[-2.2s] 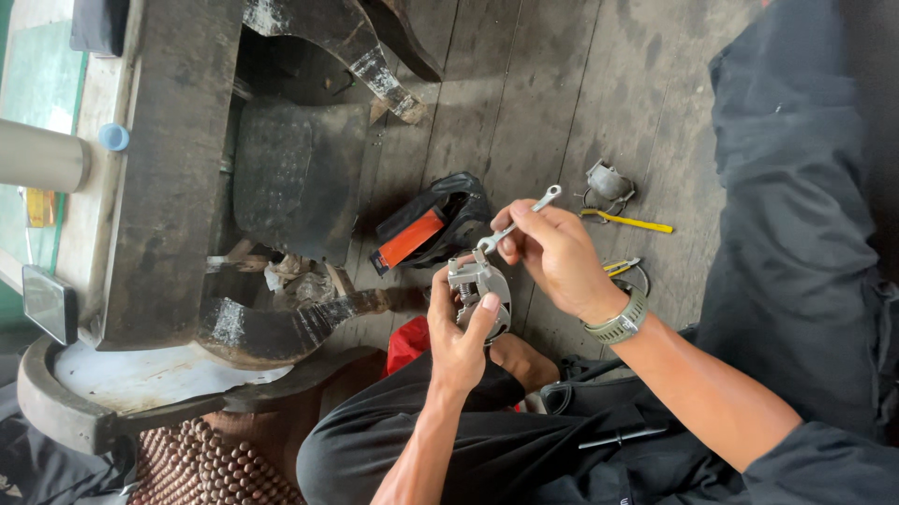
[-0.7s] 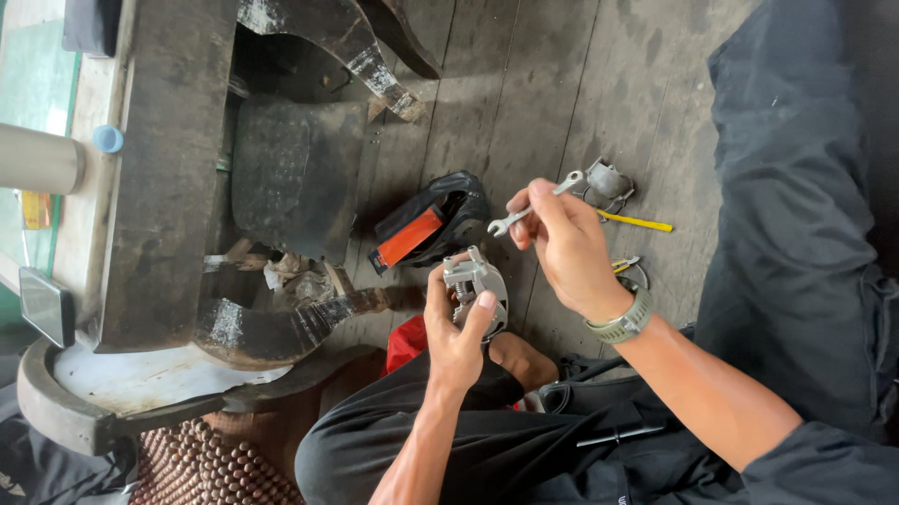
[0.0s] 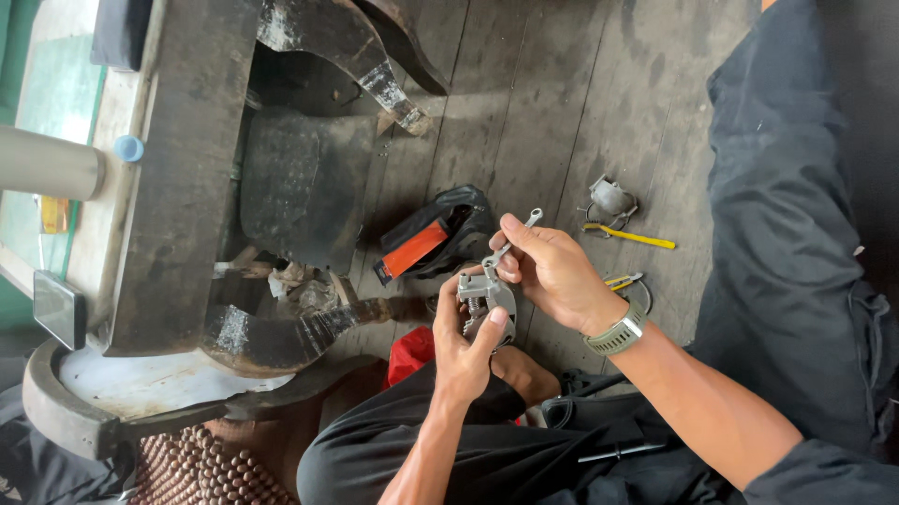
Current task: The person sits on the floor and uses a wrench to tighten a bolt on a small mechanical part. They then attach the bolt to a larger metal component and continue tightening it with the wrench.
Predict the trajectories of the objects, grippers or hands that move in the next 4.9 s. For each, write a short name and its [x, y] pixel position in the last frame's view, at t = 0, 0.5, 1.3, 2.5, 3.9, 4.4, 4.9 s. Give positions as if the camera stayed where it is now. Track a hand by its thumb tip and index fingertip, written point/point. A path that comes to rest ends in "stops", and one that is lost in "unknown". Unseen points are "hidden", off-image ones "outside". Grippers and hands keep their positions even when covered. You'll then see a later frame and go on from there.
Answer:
silver combination wrench: [513, 240] [513, 238] [505, 244] [515, 235] [509, 238] [509, 250] [534, 233]
gray metal housing with bolts: [486, 303] [475, 303] [462, 311] stops
left hand: [500, 309]/[481, 266] [490, 305]/[467, 268] [474, 317]/[458, 278] [475, 312]/[454, 278] [485, 315]/[462, 277] [485, 310]/[461, 274] [479, 308]/[457, 276]
right hand: [509, 216]/[492, 242] [505, 233]/[484, 245] [509, 233]/[492, 242] [520, 229]/[497, 242] [513, 222]/[492, 238] [501, 244]/[486, 254] [529, 227]/[506, 236]

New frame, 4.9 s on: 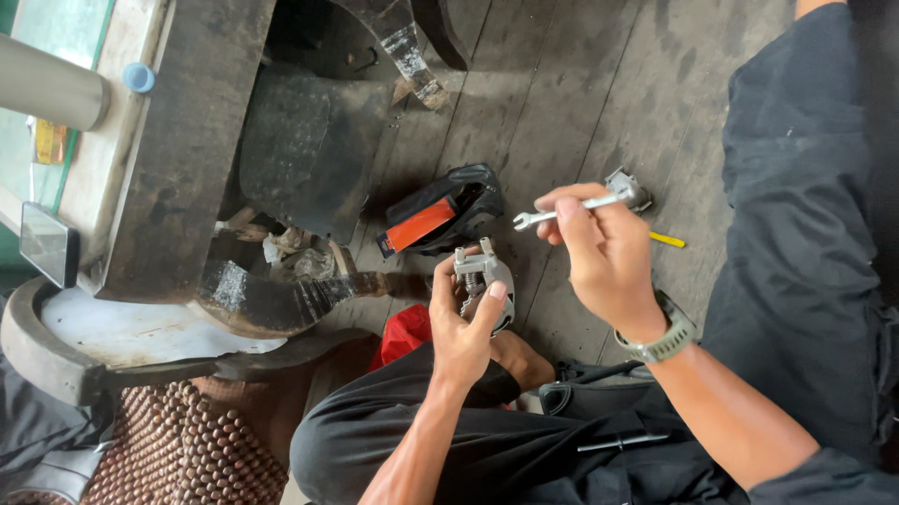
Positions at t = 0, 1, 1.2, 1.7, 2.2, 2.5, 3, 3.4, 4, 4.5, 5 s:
silver combination wrench: [569, 209] [528, 256] [550, 239] [545, 217] [543, 213] [540, 248] [560, 206] [541, 221] [575, 218] [541, 216] [513, 248]
gray metal housing with bolts: [483, 285] [488, 280] [489, 281] [498, 282] [504, 275] [497, 271] [501, 279] [505, 282] [495, 275] [504, 278] [489, 268]
left hand: [499, 284]/[476, 251] [507, 285]/[482, 247] [503, 285]/[484, 251] [512, 285]/[493, 244] [521, 279]/[502, 238] [515, 276]/[495, 238] [516, 283]/[498, 242] [519, 287]/[503, 245] [507, 275]/[493, 240] [517, 280]/[505, 242] [514, 267]/[494, 237]
right hand: [566, 202]/[538, 210] [502, 251]/[499, 248] [536, 232]/[514, 234] [539, 205]/[536, 196] [537, 205]/[527, 211] [523, 244]/[510, 232] [567, 195]/[539, 203] [549, 207]/[524, 214] [570, 209]/[540, 214] [549, 200]/[526, 210] [493, 247]/[490, 234]

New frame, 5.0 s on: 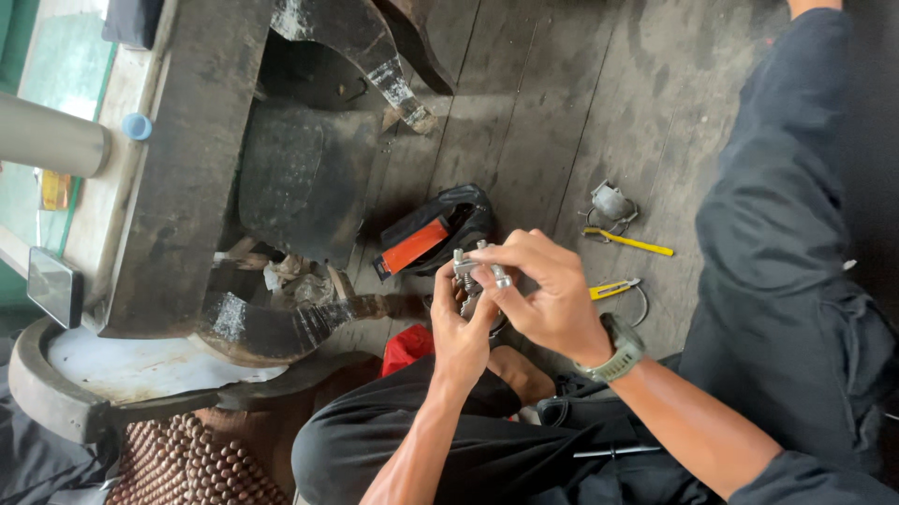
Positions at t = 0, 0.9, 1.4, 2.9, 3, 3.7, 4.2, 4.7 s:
silver combination wrench: [493, 269] [513, 230] [516, 242] [520, 242] [505, 272] [515, 231] [497, 285] [529, 223]
left hand: [499, 286]/[480, 257] [491, 301]/[474, 262] [487, 293]/[469, 259] [490, 299]/[474, 265] [495, 298]/[476, 262] [493, 305]/[479, 263] [492, 298]/[472, 260] [489, 299]/[471, 260]
right hand: [474, 269]/[470, 258] [520, 210]/[498, 225] [505, 238]/[487, 244] [510, 233]/[490, 245] [481, 265]/[468, 262] [518, 216]/[496, 232] [475, 285]/[464, 271] [534, 209]/[510, 224]

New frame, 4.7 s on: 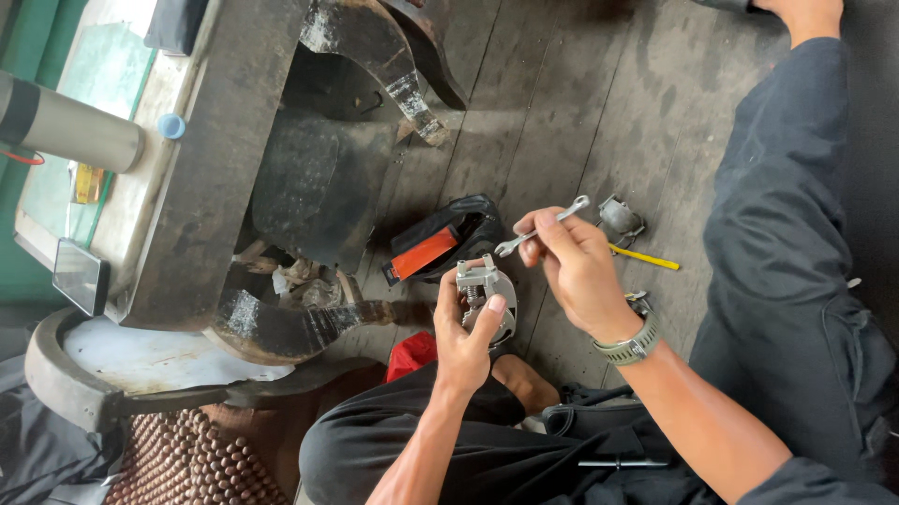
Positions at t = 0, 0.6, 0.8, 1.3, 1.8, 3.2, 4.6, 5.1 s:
silver combination wrench: [541, 227] [519, 266] [522, 279] [539, 227] [520, 239] [535, 230] [530, 233] [522, 239]
right hand: [545, 215]/[522, 228] [493, 262]/[484, 258] [498, 270]/[482, 266] [544, 212]/[521, 231] [528, 218]/[506, 234] [541, 213]/[516, 233] [533, 215]/[512, 233] [523, 218]/[501, 237]

